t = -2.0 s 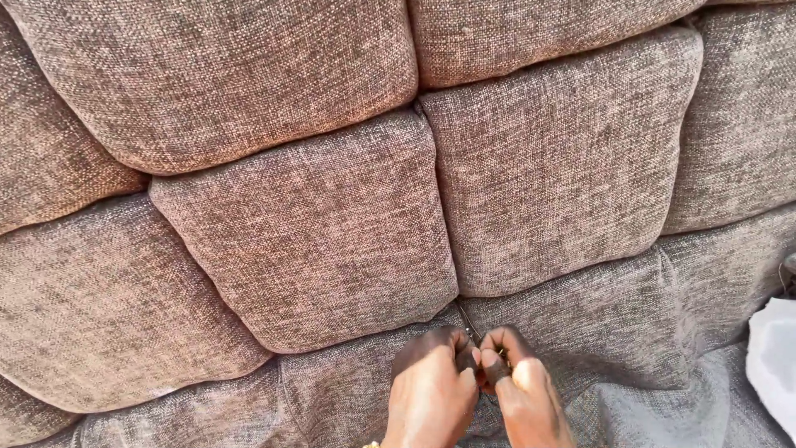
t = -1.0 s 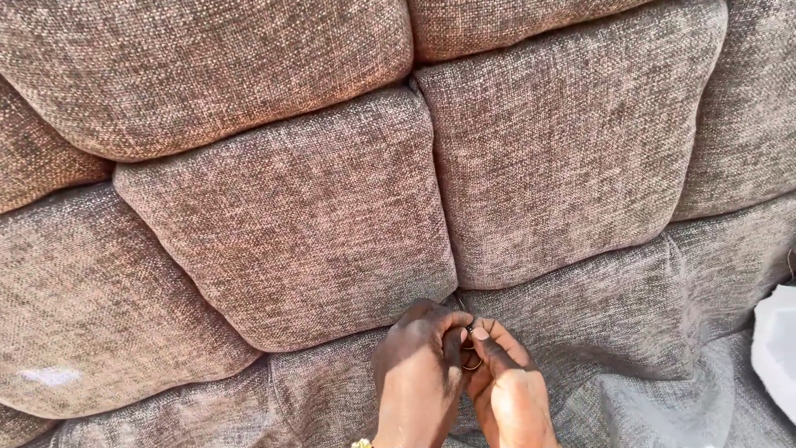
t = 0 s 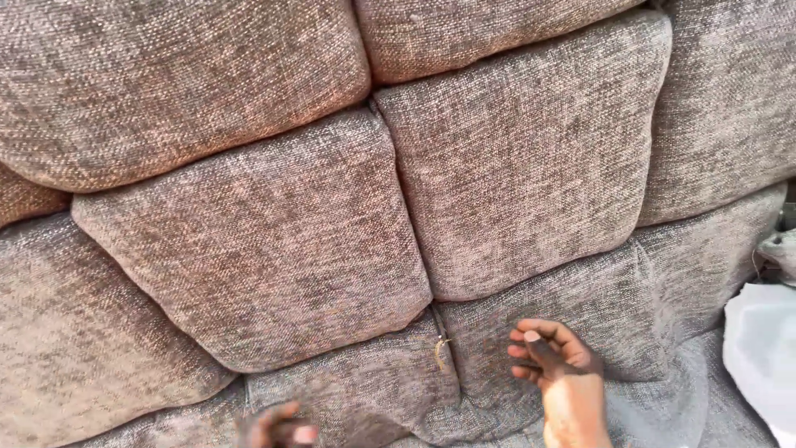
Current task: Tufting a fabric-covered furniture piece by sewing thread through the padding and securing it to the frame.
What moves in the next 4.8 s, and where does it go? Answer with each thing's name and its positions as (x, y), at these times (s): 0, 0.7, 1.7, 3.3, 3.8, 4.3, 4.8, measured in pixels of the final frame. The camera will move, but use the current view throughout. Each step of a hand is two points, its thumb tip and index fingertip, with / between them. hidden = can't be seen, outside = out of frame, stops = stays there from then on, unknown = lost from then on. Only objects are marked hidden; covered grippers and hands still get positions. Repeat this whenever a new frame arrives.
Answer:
strand of yellow tufting thread: (439, 353) (436, 357) (411, 360) hidden hidden hidden hidden
right hand: (526, 339)/(519, 327) (484, 375)/(476, 353) (435, 316)/(434, 327) unknown

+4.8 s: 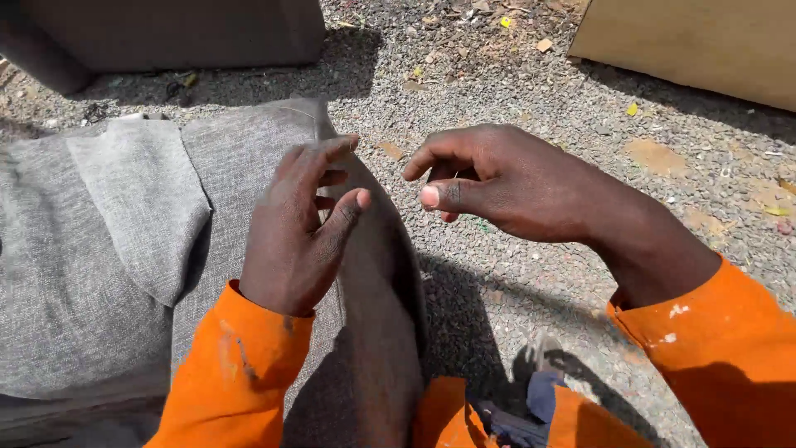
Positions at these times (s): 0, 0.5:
left hand: (361, 195)/(354, 145) (285, 32)/(254, 6)
right hand: (416, 200)/(398, 193) outside

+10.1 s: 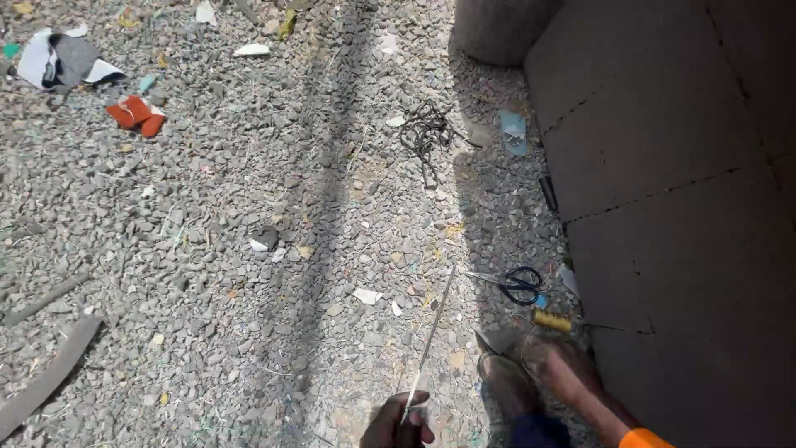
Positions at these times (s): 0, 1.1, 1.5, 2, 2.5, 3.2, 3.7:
spool of yellow thread: (552, 321) (496, 303) (493, 333) (414, 301) outside hidden hidden
scissors with dark blue handles: (507, 283) (498, 285) (495, 313) (385, 294) outside hidden hidden
long metal upholstery needle: hidden (420, 259) (410, 299) (398, 284) outside hidden hidden
right hand: (538, 381)/(530, 353) (501, 322)/(495, 297) (490, 347)/(496, 333) (398, 319)/(397, 302) outside unknown

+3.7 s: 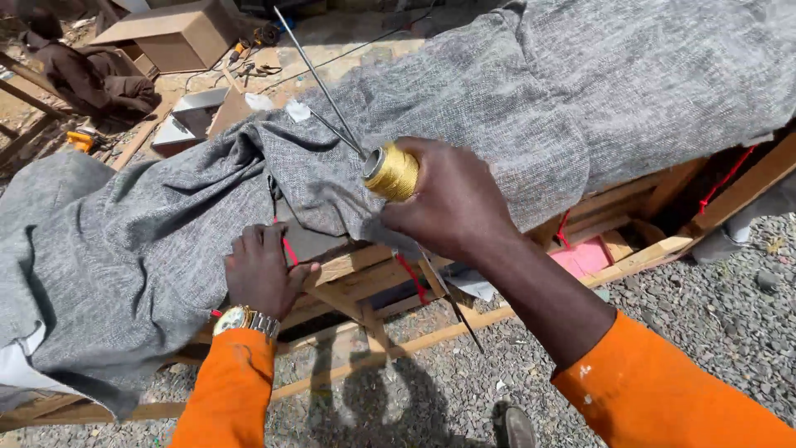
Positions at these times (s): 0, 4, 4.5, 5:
spool of yellow thread: (392, 172) (369, 98) (385, 111) outside
scissors with dark blue handles: (354, 147) (372, 97) (386, 107) (13, 333)
long metal upholstery needle: (377, 174) (354, 103) (373, 110) (5, 333)
right hand: (388, 215)/(383, 177) (395, 112)/(389, 101) (398, 135)/(407, 109) (63, 340)/(45, 326)

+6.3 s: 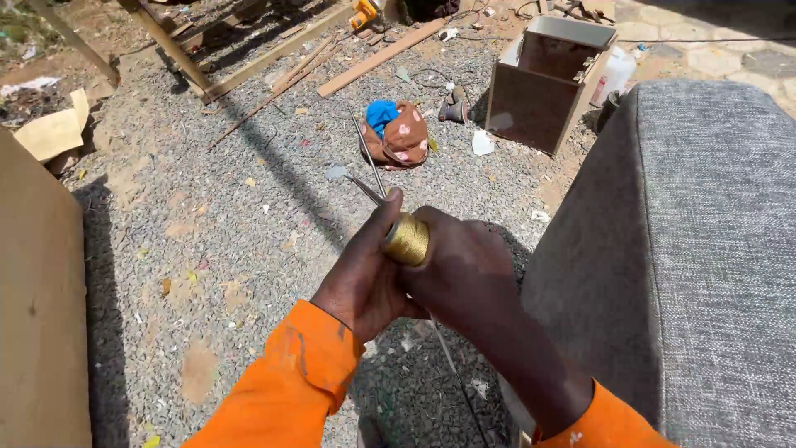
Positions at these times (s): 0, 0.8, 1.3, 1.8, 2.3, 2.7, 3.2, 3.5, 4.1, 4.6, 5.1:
spool of yellow thread: (405, 239) (489, 22) outside outside outside outside outside outside outside outside outside
scissors with dark blue handles: (376, 202) (468, 59) outside outside outside outside outside outside outside outside outside
long metal upholstery needle: (414, 274) (449, 80) outside outside outside outside outside outside outside outside outside
left hand: (397, 201)/(437, 232) (482, 54)/(484, 61) outside outside outside outside outside outside outside outside outside
right hand: (398, 260)/(405, 236) (464, 33)/(478, 43) outside outside outside outside outside outside outside outside outside

